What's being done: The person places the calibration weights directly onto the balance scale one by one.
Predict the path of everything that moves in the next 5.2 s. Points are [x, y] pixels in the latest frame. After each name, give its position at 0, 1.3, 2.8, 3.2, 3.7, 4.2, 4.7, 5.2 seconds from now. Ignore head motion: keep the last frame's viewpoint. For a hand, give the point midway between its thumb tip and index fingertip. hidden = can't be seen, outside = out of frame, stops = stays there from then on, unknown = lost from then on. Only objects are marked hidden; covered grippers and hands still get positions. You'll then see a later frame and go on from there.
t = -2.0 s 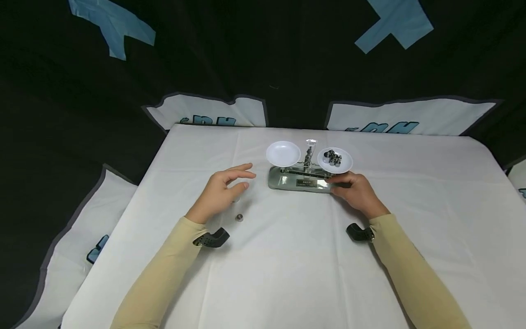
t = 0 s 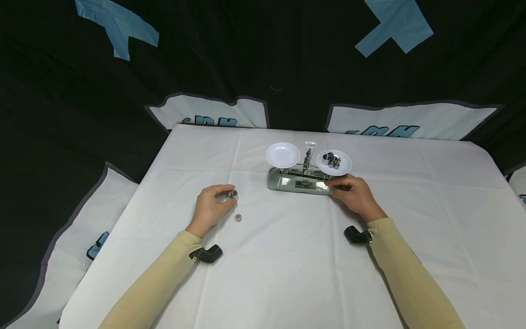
large silver calibration weight: [233, 195] [232, 192] [275, 147] [279, 148] stops
left hand: [229, 194] [228, 192] [270, 149] [274, 149] [276, 149] [275, 149] [257, 146] [231, 179]

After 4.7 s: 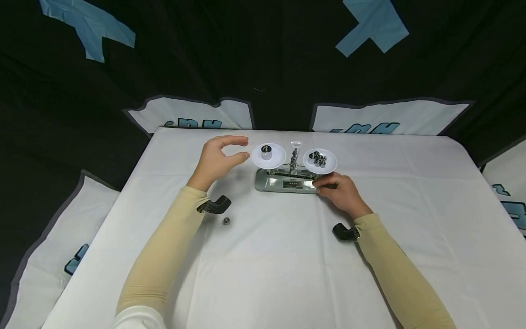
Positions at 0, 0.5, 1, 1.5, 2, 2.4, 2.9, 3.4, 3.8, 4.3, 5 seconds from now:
small silver calibration weight: [226, 221] [226, 221] [226, 221] [226, 221] [227, 219] [227, 219] [226, 219] [226, 194] [243, 168] [261, 155] [262, 154]
left hand: [242, 147] [216, 182] [223, 212] [222, 215] [223, 218] [223, 219] [224, 218] [223, 194] [240, 167] [257, 155] [258, 153]

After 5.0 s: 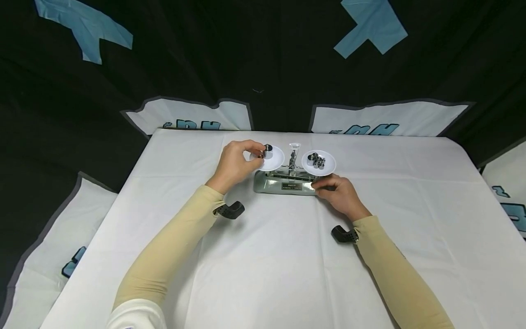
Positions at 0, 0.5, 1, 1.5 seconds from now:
left hand: [256, 154] [255, 155] [248, 154] [231, 159]

